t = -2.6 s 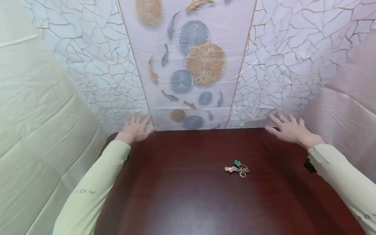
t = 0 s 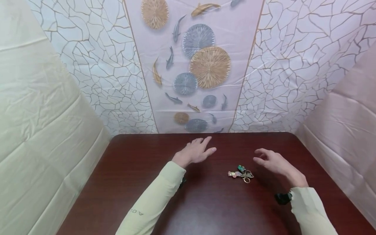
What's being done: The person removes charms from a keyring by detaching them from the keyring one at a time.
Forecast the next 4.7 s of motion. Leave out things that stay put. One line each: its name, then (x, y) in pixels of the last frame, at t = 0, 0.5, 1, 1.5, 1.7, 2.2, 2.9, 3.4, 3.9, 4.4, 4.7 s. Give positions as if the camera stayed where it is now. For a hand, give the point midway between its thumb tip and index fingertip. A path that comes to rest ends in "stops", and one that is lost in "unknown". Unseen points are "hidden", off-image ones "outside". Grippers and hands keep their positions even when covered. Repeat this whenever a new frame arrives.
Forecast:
keyring with green and blue charms: (244, 170) (244, 170) (244, 170) (244, 171) (245, 171) (244, 171) (246, 174) (245, 174) (239, 164) (231, 159) (227, 155)
pastel figurine charm with gold clasp: (234, 174) (234, 174) (234, 174) (239, 175) (239, 174) (239, 175) (240, 178) (239, 179) (236, 173) (229, 167) (226, 165)
left hand: (216, 142) (228, 150) (238, 167) (241, 172) (241, 173) (242, 170) (244, 175) (244, 172) (240, 163) (233, 160) (229, 157)
right hand: (256, 155) (253, 161) (254, 166) (251, 170) (251, 172) (252, 172) (253, 171) (250, 168) (244, 160) (236, 154) (233, 151)

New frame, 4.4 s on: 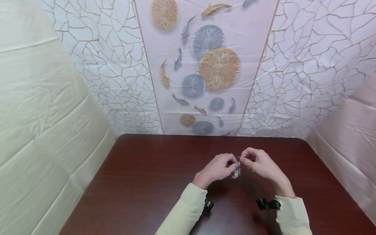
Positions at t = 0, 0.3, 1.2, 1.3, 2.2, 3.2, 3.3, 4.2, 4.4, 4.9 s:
keyring with green and blue charms: (238, 164) (234, 160) (226, 158) (226, 159) (227, 162) (223, 164) (223, 164) (218, 161) (219, 160) (216, 162)
pastel figurine charm with gold clasp: (236, 173) (233, 171) (225, 168) (226, 169) hidden hidden hidden (204, 157) stops
left hand: (240, 165) (236, 162) (229, 159) (229, 160) (229, 160) (221, 157) (223, 158) (221, 154) stops
right hand: (244, 159) (241, 156) (234, 153) (234, 153) (232, 155) (229, 156) (229, 156) (227, 155) (225, 156) (224, 159)

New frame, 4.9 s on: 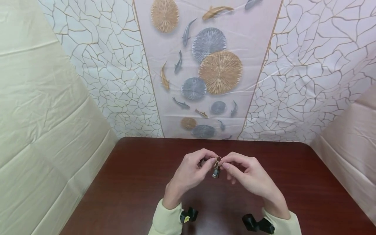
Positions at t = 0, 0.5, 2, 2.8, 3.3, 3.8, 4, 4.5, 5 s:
keyring with green and blue charms: (217, 168) (214, 169) (215, 169) (215, 167) (217, 164) (217, 162) (220, 154) (221, 159) (223, 159)
pastel figurine charm with gold clasp: (202, 163) (200, 163) (200, 162) (201, 161) (202, 162) (204, 162) (205, 162) (208, 162) (210, 162)
right hand: (225, 165) (223, 166) (221, 167) (223, 166) (223, 164) (223, 160) (224, 158) (226, 157) (227, 156)

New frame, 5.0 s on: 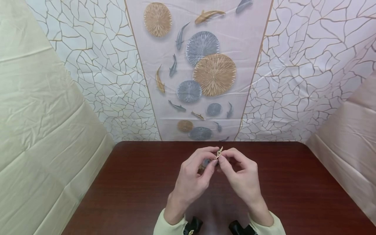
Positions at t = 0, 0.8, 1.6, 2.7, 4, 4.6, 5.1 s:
keyring with green and blue charms: (218, 160) (217, 158) (217, 169) (223, 175) stops
pastel figurine charm with gold clasp: (205, 164) (201, 165) (204, 168) (206, 173) (208, 171) stops
left hand: (220, 159) (217, 158) (220, 164) (221, 170) (224, 168) stops
right hand: (222, 157) (224, 152) (223, 160) (226, 165) stops

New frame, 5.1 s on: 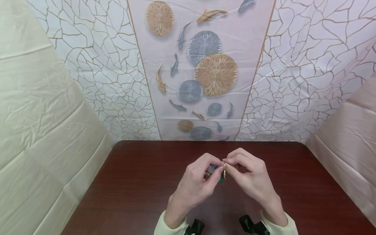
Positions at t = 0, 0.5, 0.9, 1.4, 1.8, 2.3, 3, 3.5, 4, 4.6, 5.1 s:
pastel figurine charm with gold clasp: (210, 170) (209, 171) (208, 172) (207, 171) (209, 174) (208, 172) (198, 175) (175, 179) (166, 176) (162, 181) (158, 185)
left hand: (227, 167) (226, 167) (226, 167) (225, 166) (227, 169) (225, 169) (209, 168) (184, 167) (170, 169) (161, 170) (167, 170)
right hand: (227, 165) (226, 164) (227, 163) (226, 163) (229, 163) (232, 161) (229, 158) (230, 164) (233, 164) stops

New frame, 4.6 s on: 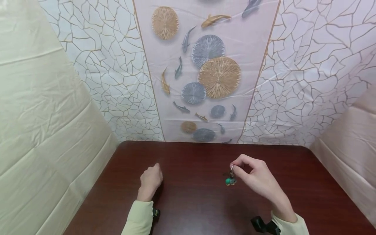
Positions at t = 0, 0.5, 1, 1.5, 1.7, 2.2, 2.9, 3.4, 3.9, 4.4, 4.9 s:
keyring with green and blue charms: (230, 178) (232, 175) (232, 175) (227, 174) (225, 173) (221, 172) (221, 172) (219, 169) (217, 168) (217, 166) (217, 164)
left hand: (164, 171) (169, 171) (171, 169) (178, 165) (182, 162) (198, 161) (217, 172) (222, 175) (217, 169) (218, 163) (220, 164)
right hand: (234, 167) (236, 166) (236, 166) (232, 165) (230, 163) (225, 161) stops

